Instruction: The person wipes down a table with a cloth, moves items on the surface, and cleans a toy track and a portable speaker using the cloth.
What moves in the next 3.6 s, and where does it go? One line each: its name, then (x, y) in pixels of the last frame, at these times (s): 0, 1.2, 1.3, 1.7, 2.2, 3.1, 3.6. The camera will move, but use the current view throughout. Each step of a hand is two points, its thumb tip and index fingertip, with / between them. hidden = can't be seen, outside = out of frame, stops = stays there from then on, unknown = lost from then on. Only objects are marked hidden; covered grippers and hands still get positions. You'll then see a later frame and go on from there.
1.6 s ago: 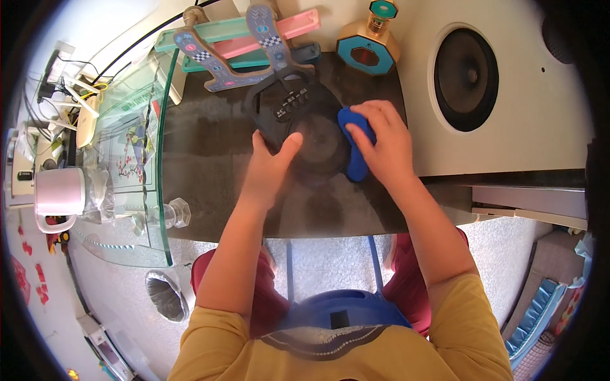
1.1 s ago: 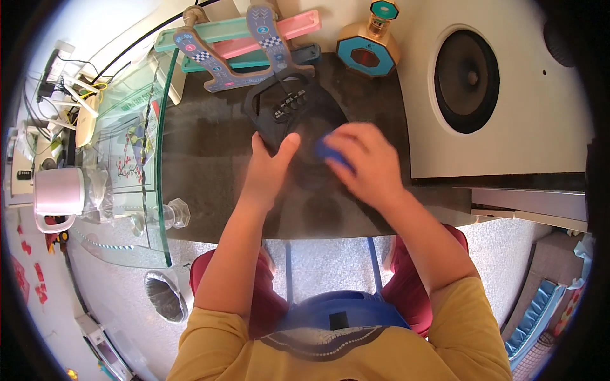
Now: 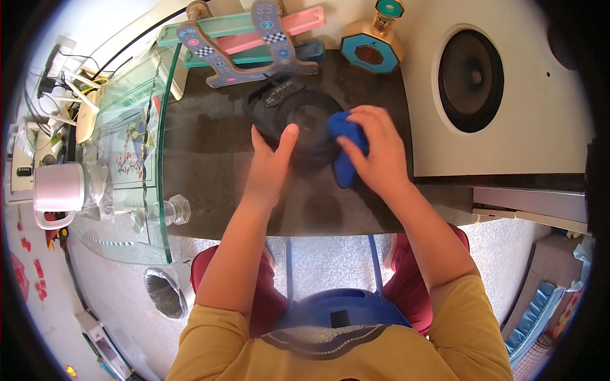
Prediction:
black portable speaker: (300, 120) (321, 123) (325, 120) (327, 123) (329, 122) (349, 122) (344, 130)
blue cleaning cloth: (346, 144) (351, 133) (359, 129) (344, 128) (348, 125) (336, 161) (366, 132)
left hand: (291, 126)/(260, 128) (320, 150)/(274, 101) (329, 158)/(277, 99) (336, 168)/(283, 100) (341, 178)/(287, 100) (346, 183)/(313, 107) (345, 180)/(313, 105)
right hand: (340, 147)/(345, 124) (345, 133)/(347, 110) (356, 126)/(359, 103) (353, 136)/(351, 111) (352, 135)/(347, 109) (342, 179)/(331, 160) (370, 141)/(366, 111)

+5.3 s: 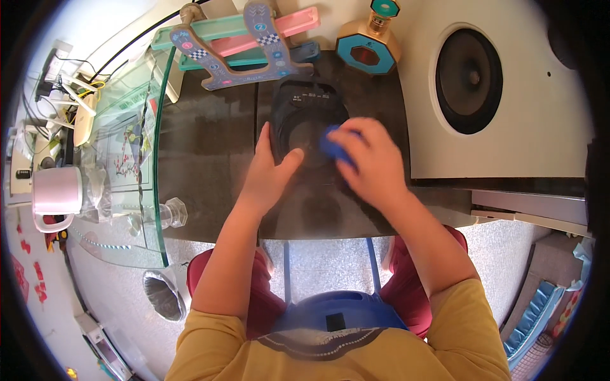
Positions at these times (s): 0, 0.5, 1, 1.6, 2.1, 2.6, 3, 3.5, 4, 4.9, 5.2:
blue cleaning cloth: (335, 146) (323, 164) (344, 142) (335, 147) (345, 141) (350, 142) (350, 144) (333, 155) (320, 171) (329, 158) (322, 170)
left hand: (296, 148)/(265, 126) (300, 149)/(267, 126) (303, 151)/(270, 119) (309, 155)/(275, 117) (294, 136)/(276, 124) (292, 135)/(272, 128) (295, 134)/(277, 126) (296, 134)/(275, 127) (291, 133)/(274, 127) (296, 130)/(275, 126) unknown
right hand: (341, 162)/(334, 137) (336, 174)/(326, 151) (341, 153)/(336, 128) (341, 160)/(330, 141) (344, 146)/(341, 125) (349, 143)/(348, 119) (348, 146)/(347, 121) (339, 166)/(332, 143) (332, 181)/(318, 160) (336, 171)/(325, 149) (335, 176)/(325, 153)

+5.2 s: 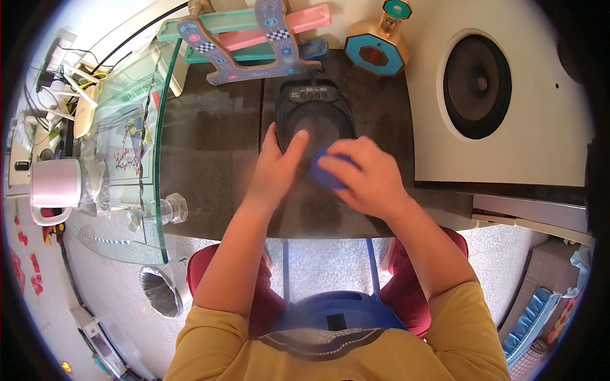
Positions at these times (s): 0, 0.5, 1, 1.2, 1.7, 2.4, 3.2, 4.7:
black portable speaker: (314, 126) (314, 126) (312, 129) (283, 116) (264, 107) (326, 131) (319, 128) (314, 131)
blue cleaning cloth: (328, 170) (333, 164) (361, 146) (384, 141) (372, 145) (369, 135) (342, 150) (352, 141)
right hand: (340, 176)/(332, 152) (339, 174)/(330, 154) (357, 142)/(360, 121) (385, 121)/(392, 104) (370, 128)/(374, 110) (364, 138)/(367, 114) (334, 167)/(330, 141) (345, 153)/(345, 130)

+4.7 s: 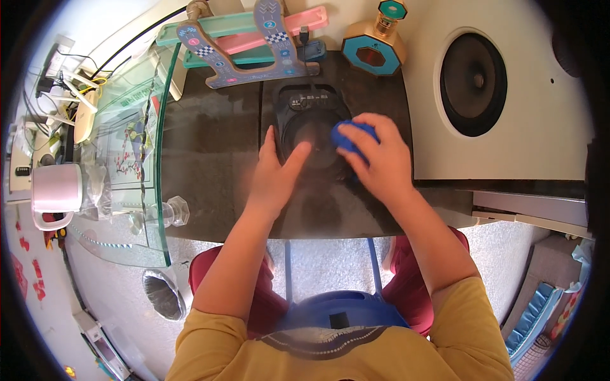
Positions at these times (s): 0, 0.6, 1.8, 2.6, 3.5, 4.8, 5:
blue cleaning cloth: (351, 141) (345, 150) (353, 145) (350, 146) (348, 149) (330, 172) (345, 151)
left hand: (302, 144)/(272, 131) (296, 140)/(273, 132) (295, 137)/(273, 133) (291, 137)/(271, 132) (272, 135)/(264, 118) (275, 132)/(266, 111) (276, 132)/(265, 112)
right hand: (344, 153)/(343, 131) (340, 158)/(339, 138) (342, 157)/(342, 135) (343, 152)/(349, 129) (346, 158)/(340, 139) (331, 185)/(323, 168) (340, 161)/(337, 138)

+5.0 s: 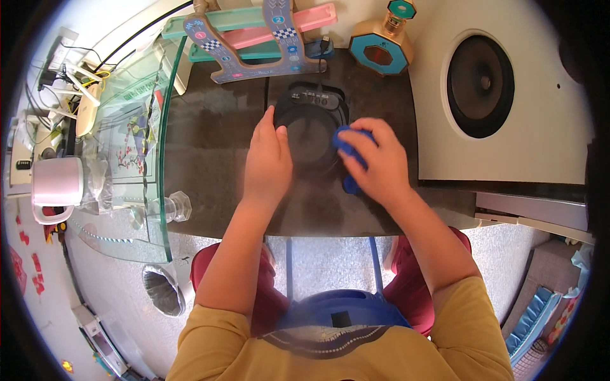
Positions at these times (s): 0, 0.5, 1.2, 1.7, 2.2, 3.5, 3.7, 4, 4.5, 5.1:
blue cleaning cloth: (350, 149) (330, 170) (349, 156) (351, 154) (354, 153) (351, 156) (355, 155) (359, 148) (365, 139) (366, 144)
left hand: (281, 128)/(270, 107) (282, 129)/(266, 108) (400, 339)/(372, 344) (379, 339)/(352, 338) (417, 321)/(409, 312) outside outside/(424, 375) (285, 129)/(276, 118) (311, 143)/(282, 123) (314, 145)/(283, 124)
right hand: (345, 159)/(343, 136) (335, 176)/(327, 161) (339, 160)/(338, 142) unknown

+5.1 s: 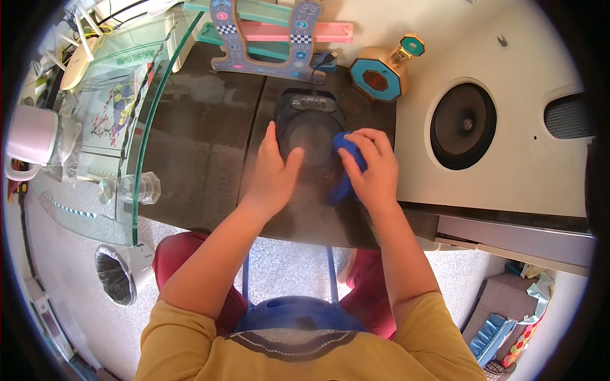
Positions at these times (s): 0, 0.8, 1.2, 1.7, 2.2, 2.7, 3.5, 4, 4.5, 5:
black portable speaker: (308, 135) (310, 137) (310, 137) (308, 148) stops
blue cleaning cloth: (347, 160) (351, 160) (354, 165) (351, 158) (329, 181) (341, 181) (342, 177) (357, 166) (339, 174) (332, 178)
left hand: (298, 152)/(270, 126) (290, 143)/(271, 130) (291, 146)/(269, 107) (297, 154)/(286, 125) (295, 155)/(288, 119) unknown
right hand: (337, 158)/(343, 142) (340, 160)/(347, 145) (350, 148)/(357, 136) (347, 159)/(352, 143) (324, 192)/(324, 175) (337, 179)/(341, 164) (337, 177)/(341, 161) (351, 161)/(358, 146) (334, 179)/(338, 163) (327, 185)/(328, 169)

